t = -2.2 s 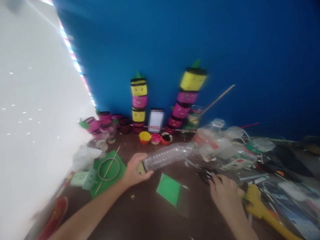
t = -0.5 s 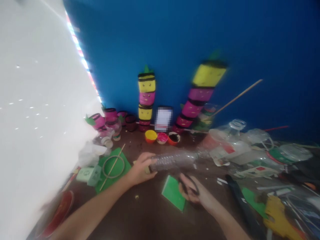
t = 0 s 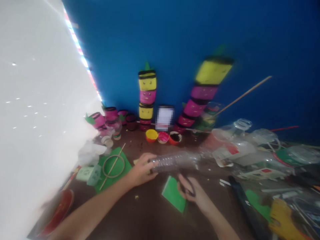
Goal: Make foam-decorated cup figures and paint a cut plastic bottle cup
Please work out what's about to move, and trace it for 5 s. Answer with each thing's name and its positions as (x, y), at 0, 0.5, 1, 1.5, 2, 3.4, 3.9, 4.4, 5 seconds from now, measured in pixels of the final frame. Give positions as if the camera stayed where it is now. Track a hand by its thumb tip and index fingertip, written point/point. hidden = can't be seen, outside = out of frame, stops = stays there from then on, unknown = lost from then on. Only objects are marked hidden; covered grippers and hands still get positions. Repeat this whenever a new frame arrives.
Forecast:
black-handled scissors: (183, 181) (184, 183) (185, 183) (187, 186) (185, 186) (188, 184) (186, 187) stops
left hand: (156, 173)/(159, 163) (156, 174)/(160, 166) (157, 174)/(160, 164) (158, 178)/(156, 156) (157, 176)/(155, 155) (157, 174)/(157, 155) (158, 176)/(160, 158) (157, 174)/(158, 156) (157, 179)/(160, 162)
right hand: (180, 173)/(180, 189) (179, 177)/(182, 193) (177, 180)/(183, 193) (184, 186)/(189, 198) (176, 186)/(182, 196) (179, 186)/(181, 196) (179, 187)/(186, 201) (178, 190)/(181, 198) (179, 186)/(188, 200)

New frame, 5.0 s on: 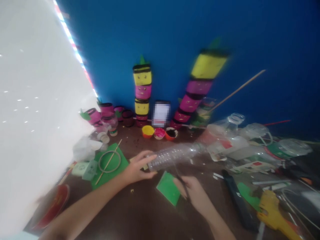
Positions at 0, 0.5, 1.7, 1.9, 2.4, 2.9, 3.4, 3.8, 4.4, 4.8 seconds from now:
left hand: (153, 173)/(155, 156) (153, 173)/(158, 161) (152, 171)/(158, 160) (153, 169)/(150, 148) (153, 173)/(152, 152) (153, 174)/(154, 154) (151, 172)/(154, 154) (151, 172)/(155, 155) (150, 171)/(156, 161) (152, 166)/(149, 146)
right hand: (173, 178)/(181, 192) (174, 177)/(185, 193) (176, 177)/(183, 192) (173, 181)/(175, 189) (172, 184)/(174, 190) (172, 181)/(181, 193) (172, 181)/(180, 194) (173, 180)/(184, 194) (175, 179)/(187, 195) (170, 181)/(177, 189)

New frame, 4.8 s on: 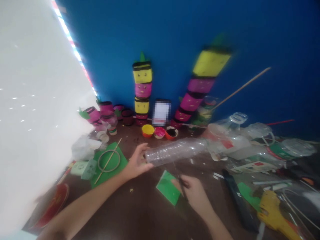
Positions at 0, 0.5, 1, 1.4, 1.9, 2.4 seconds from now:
left hand: (152, 166)/(148, 145) (153, 167)/(150, 150) (154, 170)/(153, 152) (153, 167)/(151, 150) (155, 171)/(154, 151) (155, 173)/(155, 155)

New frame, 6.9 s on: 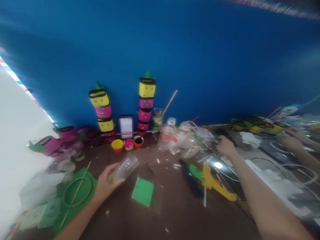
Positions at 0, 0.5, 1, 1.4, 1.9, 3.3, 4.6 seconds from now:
black-handled scissors: (216, 139) (240, 152) (161, 181) (150, 178) (149, 180) (151, 181) (150, 188)
left hand: (121, 178)/(118, 165) (120, 174)/(116, 163) (119, 172)/(116, 159) (120, 175)/(117, 158) (123, 183)/(120, 162) (127, 186)/(122, 166) (125, 181)/(119, 170)
right hand: (212, 144)/(217, 140) (233, 144)/(238, 149) (153, 185)/(158, 186) (143, 182)/(150, 186) (145, 181)/(152, 186) (147, 181)/(156, 189) (142, 190)/(152, 201)

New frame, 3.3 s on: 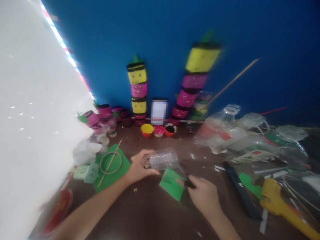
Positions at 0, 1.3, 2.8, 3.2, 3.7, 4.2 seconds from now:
clear ribbed plastic bottle body: (163, 159) (163, 160) (164, 160) (168, 167) stops
black-handled scissors: (186, 178) (184, 185) (188, 178) (188, 181) stops
left hand: (158, 175)/(152, 153) (155, 168)/(152, 157) (149, 156)/(159, 159) (154, 160)/(161, 164) stops
right hand: (181, 177)/(190, 189) (174, 185)/(185, 199) (181, 179)/(192, 185) (180, 179)/(192, 186) (182, 179)/(193, 186) (185, 177)/(195, 190)

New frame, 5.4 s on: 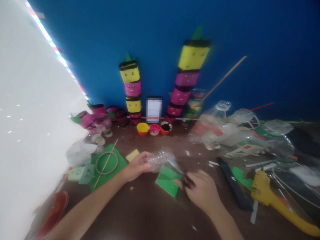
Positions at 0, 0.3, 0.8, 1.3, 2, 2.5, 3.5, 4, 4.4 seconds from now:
black-handled scissors: (183, 176) (183, 175) (183, 179) (184, 177) (191, 178) (184, 182) stops
left hand: (151, 166)/(153, 157) (151, 166)/(153, 157) (154, 174)/(150, 155) (153, 173)/(150, 154) (154, 173)/(147, 151) (155, 174)/(149, 154) stops
right hand: (178, 176)/(191, 187) (181, 174)/(191, 187) (176, 178)/(189, 188) (178, 176)/(190, 188) (179, 173)/(189, 184) (172, 180)/(185, 192) (174, 175)/(183, 190) (172, 178)/(186, 191) (171, 178)/(183, 191)

